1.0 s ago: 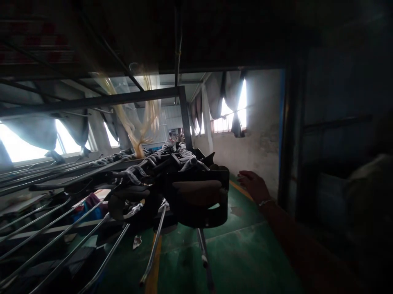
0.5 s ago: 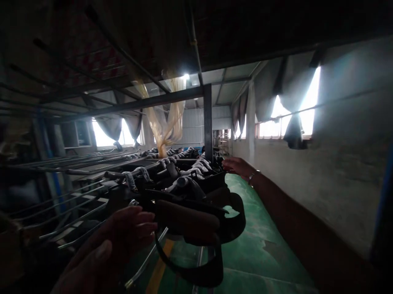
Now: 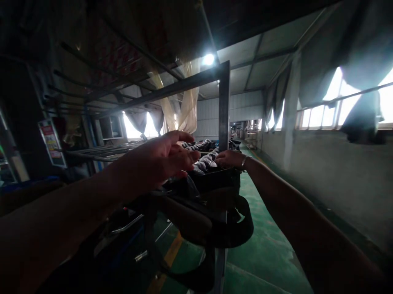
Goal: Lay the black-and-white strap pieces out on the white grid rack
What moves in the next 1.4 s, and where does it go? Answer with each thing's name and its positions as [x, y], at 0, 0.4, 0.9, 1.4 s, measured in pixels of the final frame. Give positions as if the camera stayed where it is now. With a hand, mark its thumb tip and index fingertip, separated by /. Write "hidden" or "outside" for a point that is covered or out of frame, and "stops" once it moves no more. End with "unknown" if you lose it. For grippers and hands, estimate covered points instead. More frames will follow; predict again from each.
bunch of black pieces with white-wrapped straps: [200, 194] [200, 194] [196, 190] [189, 194]
left hand: [200, 159]/[195, 144] [214, 179]/[191, 162] [207, 177]/[183, 162] [192, 180]/[173, 156]
right hand: [215, 162]/[216, 163] [222, 155]/[223, 157] [214, 158]/[215, 159] [206, 169]/[204, 164]

